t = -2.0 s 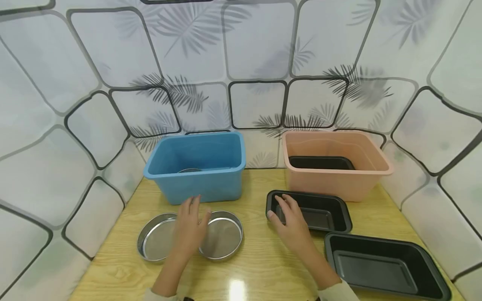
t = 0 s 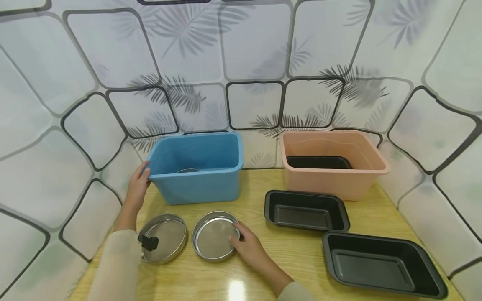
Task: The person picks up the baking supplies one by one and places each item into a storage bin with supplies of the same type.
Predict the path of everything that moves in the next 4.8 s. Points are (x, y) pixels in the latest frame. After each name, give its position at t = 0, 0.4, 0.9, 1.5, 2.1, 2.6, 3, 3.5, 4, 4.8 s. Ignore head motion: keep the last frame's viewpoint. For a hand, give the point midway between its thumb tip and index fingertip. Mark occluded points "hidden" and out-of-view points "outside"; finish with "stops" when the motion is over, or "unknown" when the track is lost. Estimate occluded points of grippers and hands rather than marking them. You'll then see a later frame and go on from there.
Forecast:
round metal sieve: (216, 237) (217, 236) (218, 235) (220, 220) (217, 197) (214, 171) (207, 157) (200, 150) (193, 151) (192, 158)
right hand: (230, 228) (232, 227) (233, 225) (237, 213) (235, 192) (231, 166) (224, 151) (214, 145) (206, 144) (201, 150)

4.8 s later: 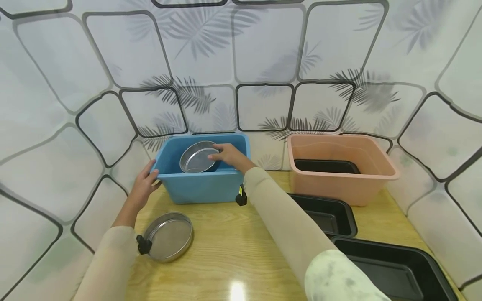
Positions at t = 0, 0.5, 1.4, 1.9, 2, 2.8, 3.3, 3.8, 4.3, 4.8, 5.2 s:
round metal sieve: (200, 158) (198, 168) stops
right hand: (209, 151) (209, 159) (211, 147) (207, 151) (207, 153) (210, 187) (205, 210) (198, 219) (187, 224) (183, 227) (183, 228)

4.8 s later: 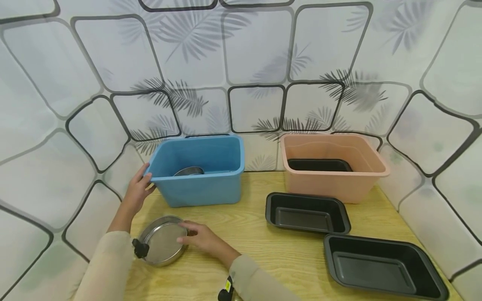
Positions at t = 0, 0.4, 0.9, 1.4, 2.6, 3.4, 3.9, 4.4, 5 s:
round metal sieve: (163, 241) (163, 240) (166, 241) (173, 238) (183, 213) (179, 199) (180, 178) (185, 164) (184, 158)
right hand: (178, 230) (178, 231) (179, 228) (186, 224) (202, 203) (199, 190) (201, 170) (202, 156) (199, 149)

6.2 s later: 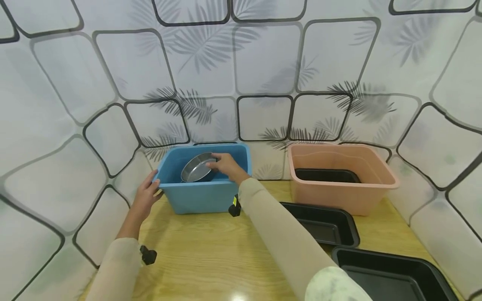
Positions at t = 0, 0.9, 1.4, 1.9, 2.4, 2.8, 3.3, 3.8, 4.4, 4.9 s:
round metal sieve: (200, 168) (195, 174) stops
right hand: (209, 158) (211, 162) (215, 157) (223, 155) (243, 155) (262, 154) (305, 152) (347, 155) (374, 162) (386, 166)

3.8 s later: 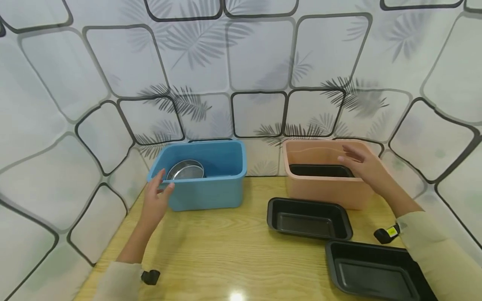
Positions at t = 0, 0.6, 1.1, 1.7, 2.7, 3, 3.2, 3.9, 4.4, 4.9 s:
left hand: (170, 176) (213, 184) (242, 193) (260, 196) (274, 204) (275, 205) (274, 205) (269, 206) stops
right hand: (340, 150) (367, 157) (379, 161) (381, 168) stops

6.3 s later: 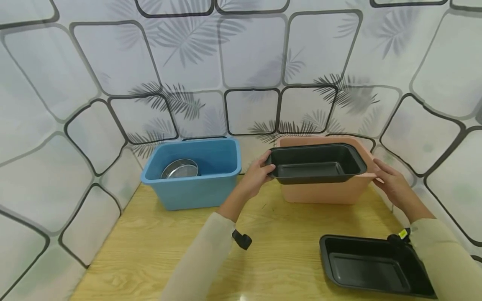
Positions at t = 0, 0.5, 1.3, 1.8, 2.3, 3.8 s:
black loaf pan: (316, 163) (316, 152) (321, 156) (324, 160) (320, 161) (319, 166)
left hand: (273, 156) (277, 143) (291, 145) (303, 147) (301, 148) (291, 147)

